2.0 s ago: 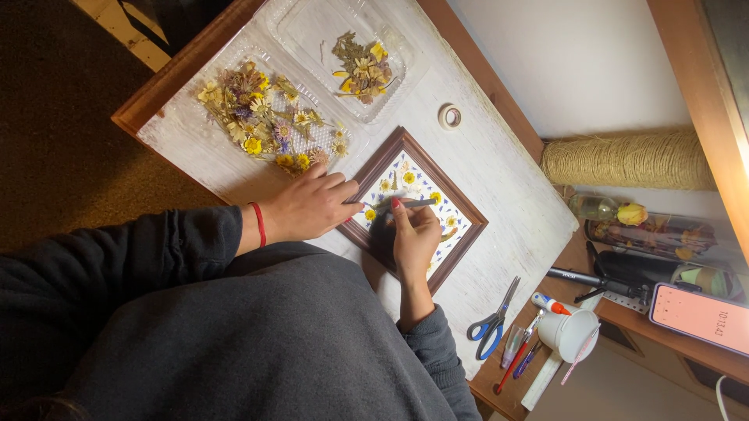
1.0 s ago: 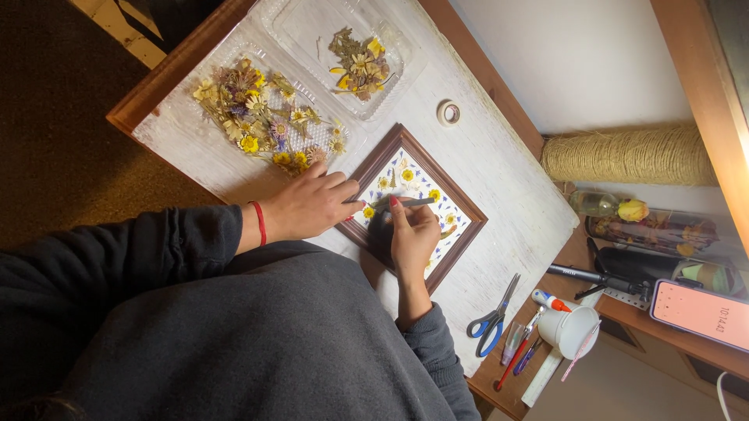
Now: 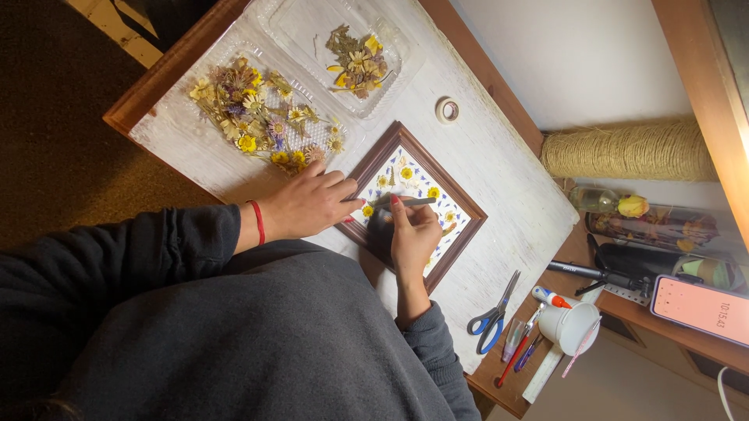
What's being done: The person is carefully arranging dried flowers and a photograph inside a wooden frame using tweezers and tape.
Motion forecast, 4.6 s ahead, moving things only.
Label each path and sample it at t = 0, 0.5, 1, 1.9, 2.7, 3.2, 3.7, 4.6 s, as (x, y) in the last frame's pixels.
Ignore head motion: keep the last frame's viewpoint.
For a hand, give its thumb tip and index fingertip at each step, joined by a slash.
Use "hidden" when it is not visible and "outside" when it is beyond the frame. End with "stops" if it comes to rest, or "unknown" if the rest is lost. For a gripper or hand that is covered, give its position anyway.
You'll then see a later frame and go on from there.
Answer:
metal tweezers: (414, 201) (405, 219) hidden hidden hidden (492, 260) (488, 253) (481, 271)
roll of white tape: (447, 110) (447, 110) (447, 110) (447, 110) (447, 110) (447, 110) (451, 110) (420, 235)
left hand: (349, 217)/(362, 201) (340, 221)/(342, 199) (335, 227)/(348, 195) (334, 228)/(351, 190) (343, 212)/(356, 174) (421, 113)/(428, 106) (449, 120)/(455, 119) (423, 265)/(435, 260)
right hand: (397, 200)/(400, 199) (397, 229)/(383, 210) (367, 226)/(364, 208) (370, 225)/(367, 202) (392, 223)/(382, 205) (491, 254)/(488, 257) (478, 253)/(483, 258) (438, 266)/(459, 244)

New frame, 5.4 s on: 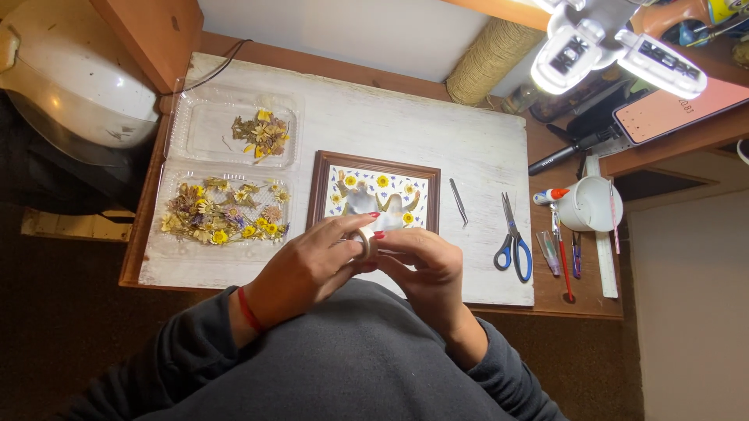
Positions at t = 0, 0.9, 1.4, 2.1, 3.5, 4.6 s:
left hand: (364, 267)/(364, 249) (365, 271)/(361, 242) (364, 273)/(365, 227) (368, 269)/(370, 234) (365, 264)/(367, 234) (377, 268)/(378, 237)
right hand: (373, 261)/(374, 238) (381, 249)/(387, 242) (378, 253)/(378, 247) (375, 243)/(380, 239) unknown

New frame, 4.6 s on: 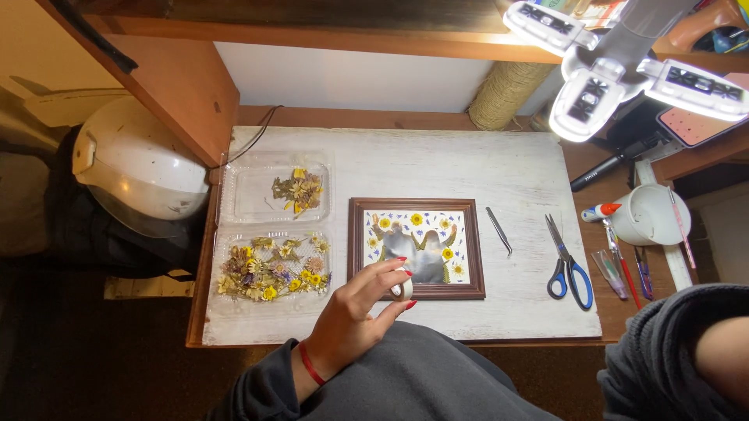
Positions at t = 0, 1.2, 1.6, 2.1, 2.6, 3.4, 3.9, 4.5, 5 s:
roll of white tape: (401, 284) (391, 272) (366, 263) (359, 264) (382, 267) (400, 280) (402, 281) (409, 290) (409, 287)
blue and black scissors: (565, 263) (559, 256) (558, 255) (560, 257) (538, 278) (488, 283) (486, 282) stops
left hand: (410, 308)/(408, 278) (392, 290)/(393, 259) (374, 283)/(372, 254) (365, 282)/(359, 254) (385, 287)/(385, 254) (400, 305)/(407, 267) (401, 306)/(410, 269) (407, 312)/(418, 275) (407, 308)/(418, 272)

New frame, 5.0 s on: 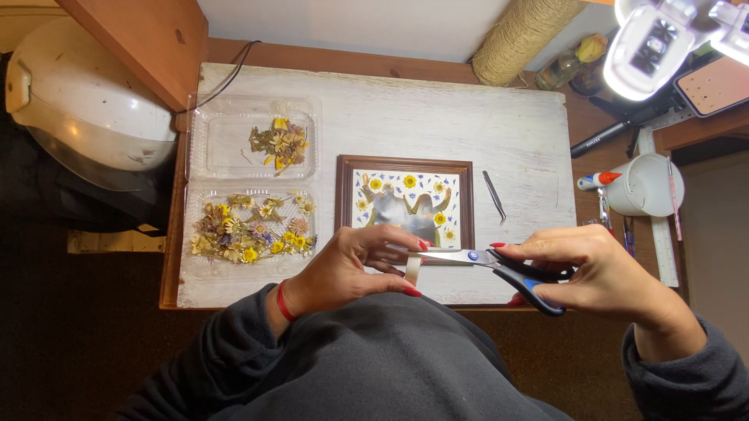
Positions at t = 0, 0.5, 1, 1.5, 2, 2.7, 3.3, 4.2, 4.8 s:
roll of white tape: (413, 269) (412, 257) (394, 163) (372, 125) (364, 129) stops
blue and black scissors: (493, 262) (491, 265) (549, 216) (573, 228) stops
small piece of tape: hidden hidden hidden hidden hidden (421, 216) (429, 213) (418, 202) (427, 201)
left hand: (408, 289)/(423, 251) (407, 281)/(419, 237) (395, 182)/(400, 133) (377, 135)/(381, 103) (391, 176)/(409, 158) (398, 236)/(425, 219) (408, 232)/(431, 206) (391, 222)/(419, 202) (386, 216)/(417, 202)
right hand: (531, 288)/(501, 250) (520, 297)/(485, 245) (531, 255)/(548, 208) (554, 252)/(590, 232) (502, 213)/(490, 208) (446, 231)/(421, 221) (450, 222)/(425, 217) (437, 212)/(414, 208) (445, 212)/(426, 207)

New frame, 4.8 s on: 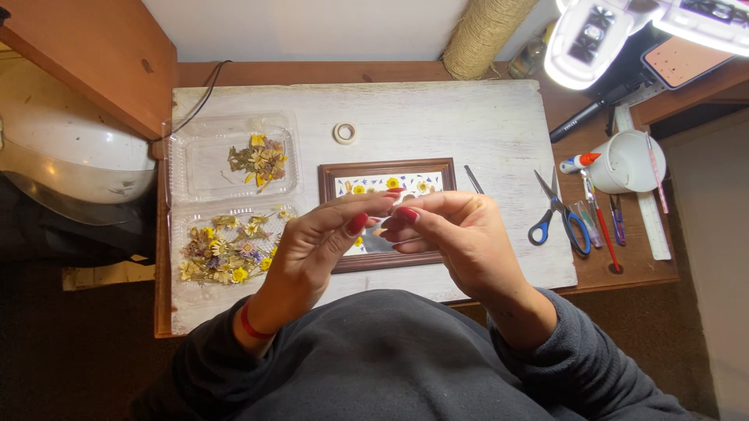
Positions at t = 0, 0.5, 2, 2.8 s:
metal tweezers: (475, 182) (475, 182) (361, 193) (343, 199)
left hand: (356, 223)/(386, 205) (312, 248)/(319, 218) (313, 260)/(332, 226) (312, 262)/(333, 225)
right hand: (418, 211)/(400, 208) (490, 232)/(491, 227) (373, 203)/(372, 199) (350, 209)/(351, 203)

